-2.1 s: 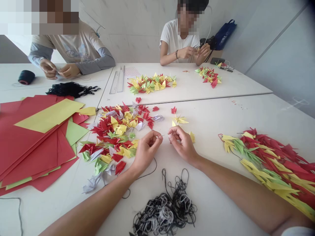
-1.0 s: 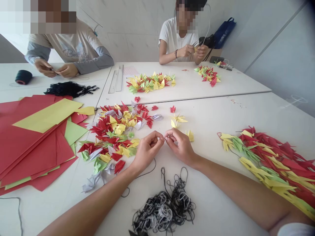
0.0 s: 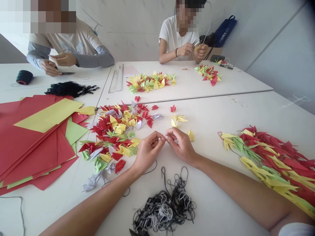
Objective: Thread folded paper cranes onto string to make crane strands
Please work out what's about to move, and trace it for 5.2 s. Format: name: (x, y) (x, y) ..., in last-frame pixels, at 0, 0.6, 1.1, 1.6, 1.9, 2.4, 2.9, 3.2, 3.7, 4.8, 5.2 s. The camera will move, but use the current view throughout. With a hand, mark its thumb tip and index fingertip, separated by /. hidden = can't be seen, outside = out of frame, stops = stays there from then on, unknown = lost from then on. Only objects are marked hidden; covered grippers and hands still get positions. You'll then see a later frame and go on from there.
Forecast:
right hand: (167, 137)/(167, 140) (168, 136)/(168, 134) (167, 137)/(168, 140) (174, 131)/(172, 134) (173, 131)/(172, 134) (165, 136)/(165, 139) stops

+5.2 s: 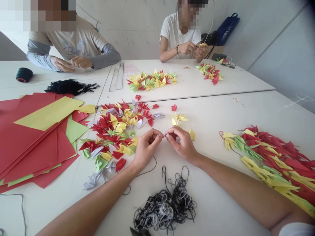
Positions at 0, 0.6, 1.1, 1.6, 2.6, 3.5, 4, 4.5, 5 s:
black string: (155, 166) (155, 166) (155, 166) (155, 166) (155, 166) (155, 166) (155, 166) (155, 166) (168, 133)
right hand: (167, 135)/(167, 139) (167, 135)/(167, 140) (167, 135)/(167, 139) (167, 135)/(167, 139) (167, 135)/(168, 140) (166, 136)/(166, 138) (166, 136)/(167, 140) (168, 133)/(169, 137) (176, 126)/(176, 130)

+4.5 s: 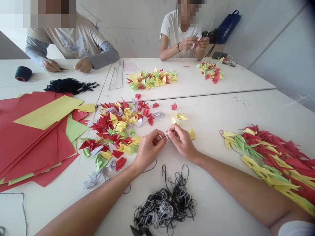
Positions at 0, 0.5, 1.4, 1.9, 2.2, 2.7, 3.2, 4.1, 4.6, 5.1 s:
black string: (155, 165) (168, 132) (169, 134) (167, 136) (168, 139) (165, 137) (165, 135) (165, 137) (165, 135) (163, 138)
left hand: (166, 138)/(164, 140) (165, 139)/(164, 141) (161, 144)/(165, 147) (163, 142)/(164, 139) (167, 140)/(166, 141) (165, 139)/(160, 144) (161, 138)/(160, 143) (162, 136)/(161, 140) (160, 136)/(157, 142) (158, 135)/(157, 140)
right hand: (168, 132)/(169, 136) (176, 125)/(176, 129) (171, 128)/(172, 133) (168, 133)/(168, 138) (168, 133)/(171, 138) (167, 136)/(168, 138) (167, 135)/(163, 131) (165, 137)/(163, 131) (168, 134)/(168, 138) (168, 137)/(165, 142)

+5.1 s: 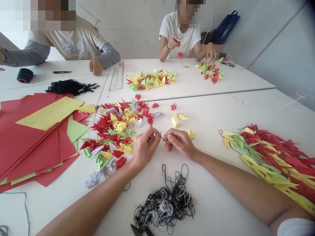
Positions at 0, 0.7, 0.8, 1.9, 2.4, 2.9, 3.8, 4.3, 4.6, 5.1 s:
black string: (162, 138) (167, 141) (167, 141) (169, 154) (168, 155) (170, 156) (235, 143) (309, 159) outside (205, 168)
yellow paper crane: (175, 121) (175, 121) (175, 121) (175, 121) (175, 121) (175, 121) (175, 121) (175, 121) (175, 121) (167, 125)
left hand: (157, 135)/(157, 140) (163, 138)/(163, 141) (163, 137)/(164, 140) (164, 145)/(166, 148) (165, 145)/(166, 148) (164, 146)/(166, 149) (163, 145)/(165, 145) (169, 140)/(171, 141) (176, 132)/(178, 121) (166, 128)/(171, 123)

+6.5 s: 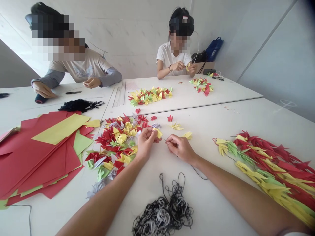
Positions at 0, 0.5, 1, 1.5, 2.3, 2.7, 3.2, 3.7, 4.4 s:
black string: (196, 172) (196, 171) (195, 170) (194, 169) (194, 168) stops
yellow paper crane: (158, 133) (159, 133) (163, 134) (165, 135) (158, 131) stops
left hand: (157, 130)/(154, 133) (159, 130)/(156, 134) (161, 134)/(160, 135) (164, 136)/(162, 135) (159, 131)/(156, 131) stops
right hand: (168, 144)/(169, 147) (169, 143)/(170, 146) (168, 139)/(168, 143) (169, 137)/(169, 141) (171, 139)/(170, 142) stops

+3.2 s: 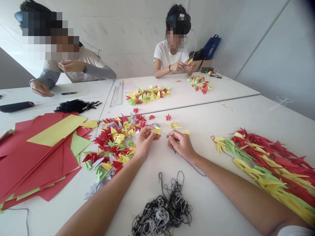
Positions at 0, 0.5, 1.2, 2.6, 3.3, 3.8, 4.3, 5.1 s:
yellow paper crane: (157, 131) (158, 131) (157, 131) (157, 131) (157, 131) (157, 131) (158, 131) (164, 134)
left hand: (157, 130)/(154, 130) (159, 131)/(155, 131) (158, 130)/(155, 131) (158, 130)/(154, 131) (158, 130)/(155, 131) (158, 130)/(154, 131) (159, 131)/(155, 131) (164, 135)/(160, 133)

